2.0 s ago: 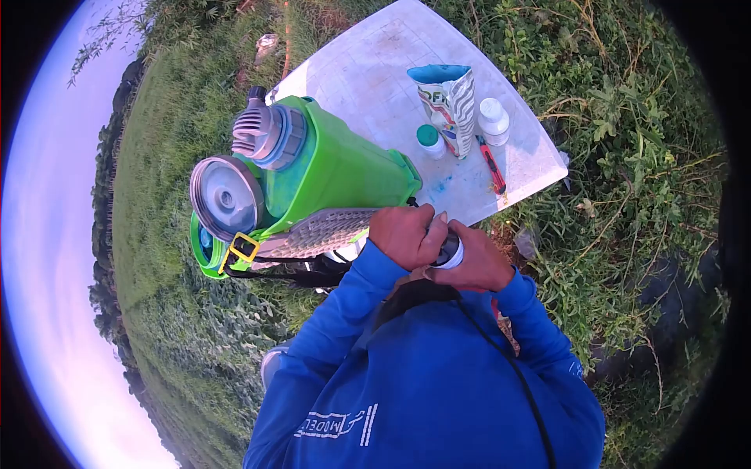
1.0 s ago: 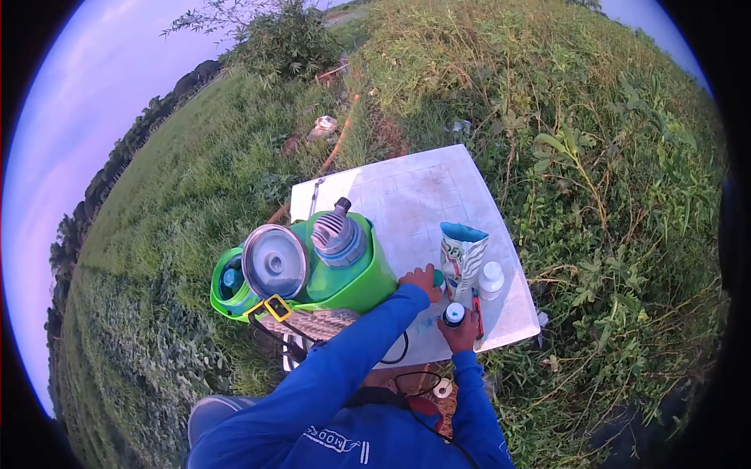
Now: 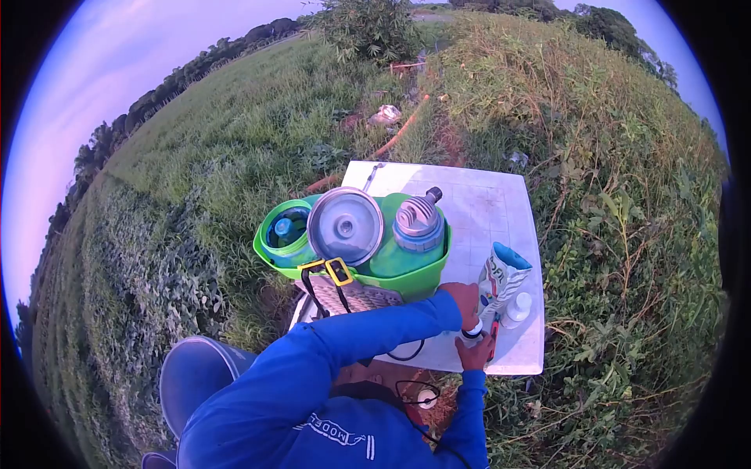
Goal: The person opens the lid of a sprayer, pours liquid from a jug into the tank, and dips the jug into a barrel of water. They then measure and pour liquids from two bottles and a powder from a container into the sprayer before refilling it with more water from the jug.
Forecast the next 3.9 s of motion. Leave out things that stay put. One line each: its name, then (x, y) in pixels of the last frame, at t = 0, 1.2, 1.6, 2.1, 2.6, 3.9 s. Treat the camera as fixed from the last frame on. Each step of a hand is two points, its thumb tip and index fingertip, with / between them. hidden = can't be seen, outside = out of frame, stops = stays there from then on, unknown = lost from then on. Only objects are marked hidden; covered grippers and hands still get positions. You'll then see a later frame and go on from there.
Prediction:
white bottle with green-printed label: (479, 317) (437, 352) (409, 356) (362, 393) (348, 364) (327, 355)
left hand: (473, 318)/(465, 298) (386, 357)/(372, 336) (384, 362)/(371, 333) (364, 374)/(357, 355) (349, 342)/(334, 346) (308, 350)/(299, 337)
right hand: (458, 341)/(485, 330) (451, 330)/(432, 313) (403, 343)/(398, 324) (373, 365)/(376, 340) (345, 369)/(354, 337) (320, 370)/(330, 344)

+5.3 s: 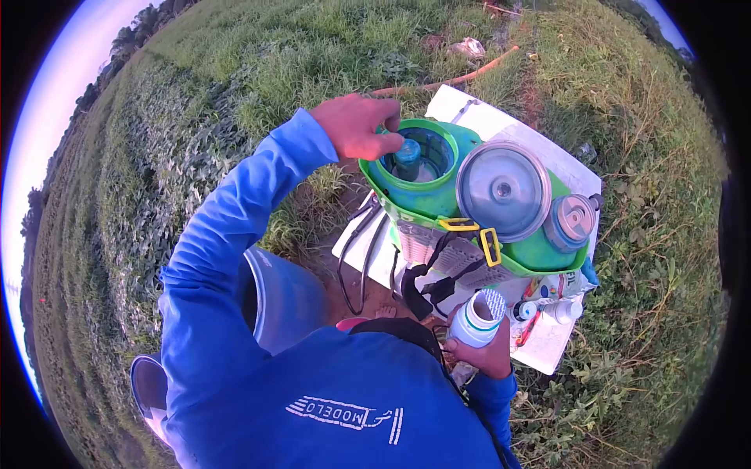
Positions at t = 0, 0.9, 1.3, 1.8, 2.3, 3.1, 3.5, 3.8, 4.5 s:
white bottle with green-printed label: (475, 322) (538, 274) (521, 187) (494, 108) (482, 104) (476, 96) (470, 96) (470, 98) (457, 101)
green bottle cap: (383, 132) (345, 137) (350, 156) (395, 171) (392, 165) stops
translucent blue measuring cup: (406, 154) (399, 134) (398, 106) (427, 110) (420, 105) stops
left hand: (397, 140)/(388, 124) (377, 132)/(368, 127) (343, 102)/(384, 124) (373, 117)/(423, 134) (368, 113)/(417, 125) (371, 115)/(418, 124) (371, 116)/(416, 126) stops
right hand: (447, 344)/(463, 308) (502, 315)/(519, 249) (502, 227)/(490, 174) (490, 132)/(469, 110) (482, 134)/(463, 116) (472, 121)/(464, 113) (464, 119)/(461, 115) (464, 121)/(462, 116) (449, 122)/(445, 111)

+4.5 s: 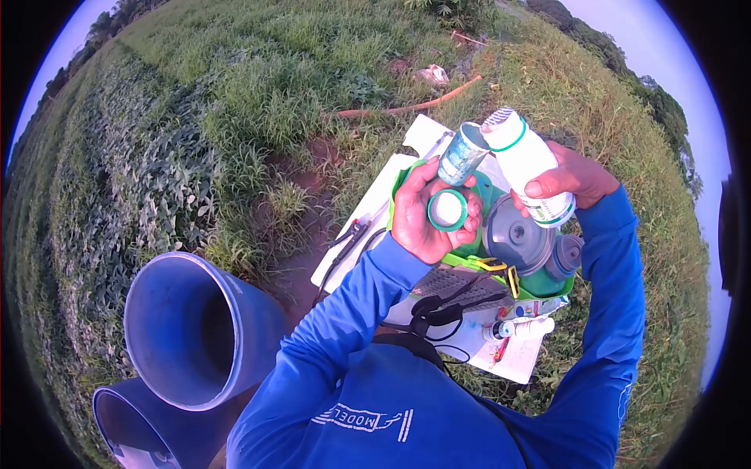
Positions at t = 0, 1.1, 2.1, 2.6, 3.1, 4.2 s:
white bottle with green-printed label: (528, 168) (555, 212) (560, 285) (561, 283) (565, 283) (555, 298)
green bottle cap: (447, 210) (419, 224) (395, 279) (399, 275) (370, 206) hidden
translucent blue measuring cup: (464, 154) (433, 167) (408, 253) (414, 243) (404, 178) (450, 197)
left hand: (428, 159)/(472, 179) (399, 170)/(446, 193) (377, 241)/(419, 261) (380, 235)/(424, 255) (371, 165)/(392, 186) (450, 204)/(442, 175)
right hand: (530, 189)/(505, 169) (565, 246)/(525, 207) (565, 322)/(543, 271) (562, 317)/(540, 269) (569, 320)/(546, 265) (544, 338)/(532, 283)

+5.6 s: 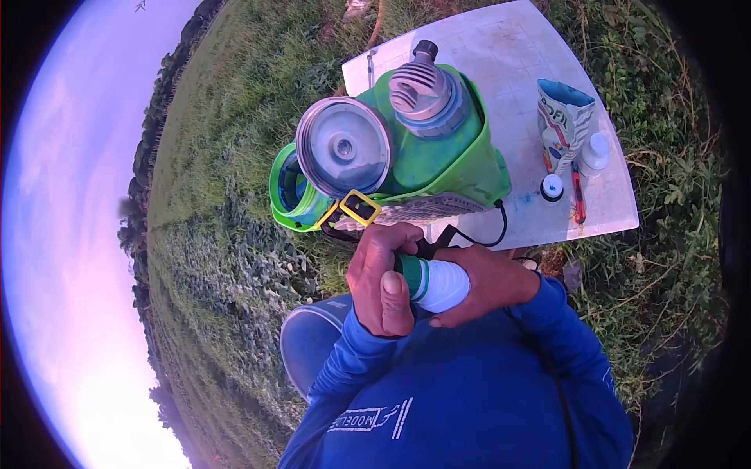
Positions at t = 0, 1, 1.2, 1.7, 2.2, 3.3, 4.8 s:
white bottle with green-printed label: (440, 285) (518, 293) (525, 276) (516, 278) (513, 277) (577, 237) (604, 182)
green bottle cap: (411, 277) (510, 276) (514, 260) (516, 268) (500, 274) (581, 213) (611, 176)
left hand: (393, 272)/(410, 232) (487, 257)/(493, 217) (486, 241)/(495, 230) (519, 268)/(511, 249) (511, 282)/(514, 253) (477, 258)/(481, 251) (422, 338)/(421, 334)
right hand: (439, 326)/(436, 281) (511, 332)/(500, 282) (514, 305)/(522, 262) (507, 301)/(522, 269) (497, 303)/(508, 266) (559, 244)/(575, 221) (607, 222)/(608, 227)

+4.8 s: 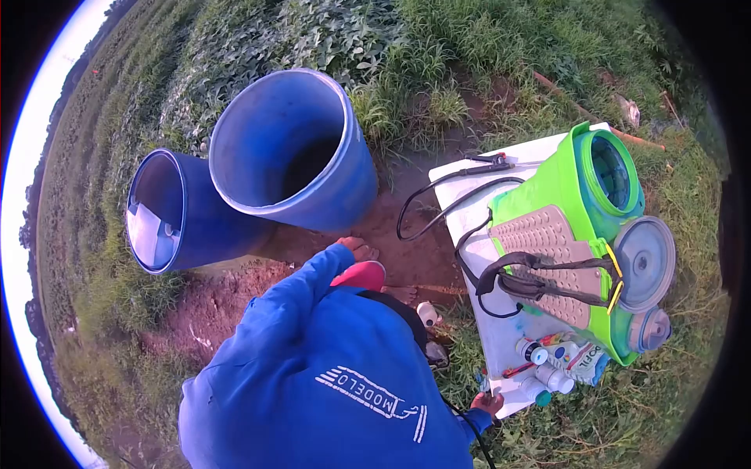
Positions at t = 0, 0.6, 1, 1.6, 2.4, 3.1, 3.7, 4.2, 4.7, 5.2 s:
white cut-open plastic jug: hidden hidden hidden hidden (615, 194) (604, 127) (316, 71) (300, 169) (304, 196) (309, 202)
left hand: (367, 257)/(366, 251) (342, 253)/(342, 251) (323, 243)/(325, 241) (396, 210)/(396, 210) (601, 170)/(601, 164) (588, 102)/(590, 99) (312, 50)/(326, 43) (307, 162)/(302, 159) (329, 198)/(328, 193) (341, 201)/(338, 197)
right hand: (502, 394)/(497, 396) (448, 319)/(446, 323) (420, 306)/(425, 312) (438, 341)/(433, 343) (450, 352)/(446, 352) (444, 350)/(435, 350) (431, 292)/(437, 295) (339, 129)/(344, 122) (333, 127)/(332, 122) (337, 131)/(334, 127)

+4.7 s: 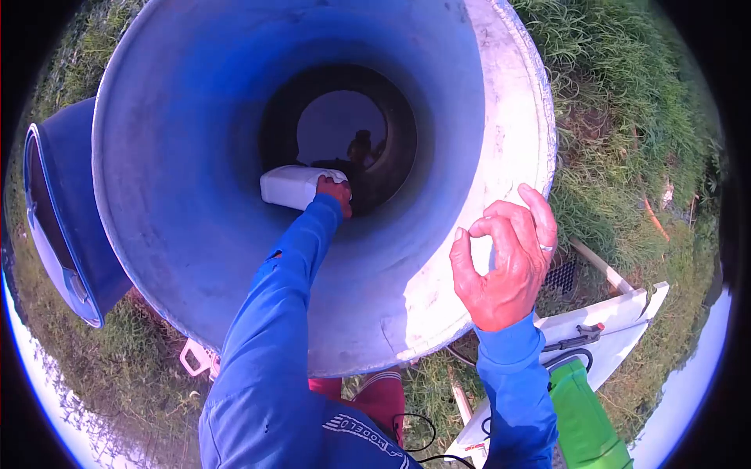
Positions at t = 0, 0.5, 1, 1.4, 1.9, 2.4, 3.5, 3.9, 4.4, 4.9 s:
white cut-open plastic jug: (299, 188) (302, 182) (312, 186) (320, 186) (326, 183) (334, 181) (404, 439) hidden hidden hidden
left hand: (343, 209)/(341, 191) (357, 201)/(350, 186) (369, 193)/(359, 182) (372, 190)/(364, 180) (371, 185)/(364, 175) (375, 189)/(366, 177) (391, 468)/(374, 423) unknown
right hand: (471, 238)/(482, 239) (470, 242)/(475, 239) (473, 246)/(479, 246) (470, 244)/(477, 245) (472, 249)/(481, 254) (473, 247)/(478, 248) (477, 393)/(517, 332) outside unknown

